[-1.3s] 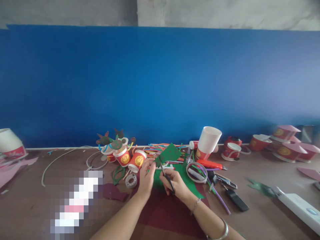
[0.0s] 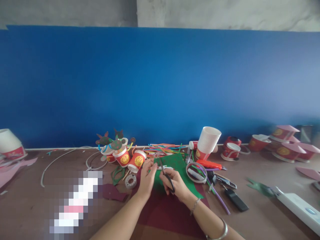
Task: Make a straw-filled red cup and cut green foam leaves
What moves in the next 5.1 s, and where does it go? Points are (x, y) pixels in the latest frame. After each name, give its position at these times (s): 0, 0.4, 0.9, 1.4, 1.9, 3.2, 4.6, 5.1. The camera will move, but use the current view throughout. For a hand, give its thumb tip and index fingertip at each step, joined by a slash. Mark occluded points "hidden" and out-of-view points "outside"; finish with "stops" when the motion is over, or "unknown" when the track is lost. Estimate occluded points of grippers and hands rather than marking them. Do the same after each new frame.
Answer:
right hand: (159, 175)/(161, 180) (159, 174)/(161, 178) (162, 171)/(162, 171) (158, 176)/(160, 178) (158, 178)/(160, 179) (158, 175)/(161, 181) (157, 177)/(162, 182) (158, 177)/(160, 179)

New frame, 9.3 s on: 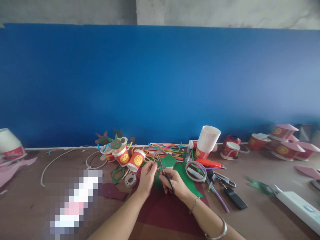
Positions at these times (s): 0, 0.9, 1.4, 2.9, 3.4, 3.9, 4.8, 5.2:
black-handled scissors: (164, 173) (164, 173) (164, 174) (176, 167) (176, 166) (169, 169) (165, 173) (165, 174)
green foam piece: (169, 161) (169, 161) (169, 161) (169, 161) (166, 164) (158, 151) stops
left hand: (157, 163)/(157, 171) (157, 163)/(156, 170) (155, 162)/(155, 169) (159, 166)/(158, 174) (160, 176)/(160, 172) (154, 167)/(154, 163) (152, 166)/(150, 160) unknown
right hand: (158, 177)/(161, 180) (158, 177)/(161, 180) (158, 178)/(161, 181) (169, 163)/(170, 168) (170, 163)/(171, 166) (163, 170)/(164, 173) (160, 176)/(163, 180) (159, 178)/(162, 181)

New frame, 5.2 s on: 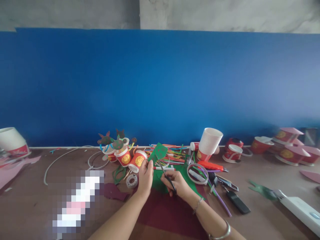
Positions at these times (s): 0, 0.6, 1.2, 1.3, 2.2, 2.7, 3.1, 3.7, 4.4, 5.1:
black-handled scissors: (166, 176) (166, 175) (168, 173) (170, 172) (172, 169) (167, 175) stops
green foam piece: (161, 153) (163, 155) (167, 158) (169, 164) stops
right hand: (160, 179)/(163, 183) (161, 179)/(163, 182) (162, 176)/(165, 180) (164, 173)/(165, 176) (165, 170)/(167, 172) (160, 178)/(162, 179) stops

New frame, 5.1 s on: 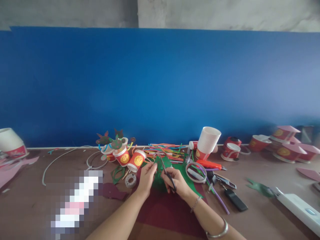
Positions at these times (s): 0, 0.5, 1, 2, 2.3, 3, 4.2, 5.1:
left hand: (157, 163)/(156, 172) (158, 164)/(155, 172) (158, 164)/(155, 172) (157, 164)/(156, 172) (157, 164)/(155, 172) (157, 164)/(156, 170) (166, 169)/(164, 167) (161, 165)/(160, 171)

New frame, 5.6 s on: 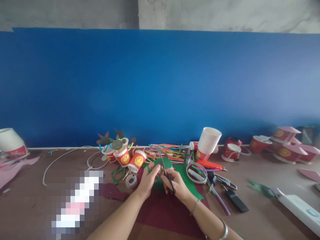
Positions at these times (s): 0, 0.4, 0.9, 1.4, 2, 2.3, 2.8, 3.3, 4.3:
left hand: (160, 165)/(160, 172) (159, 164)/(159, 169) (160, 165)/(159, 172) (160, 165)/(158, 172) (159, 163)/(156, 176) (159, 164)/(156, 176) (157, 163)/(155, 173) (158, 164)/(155, 173) (157, 163)/(156, 172)

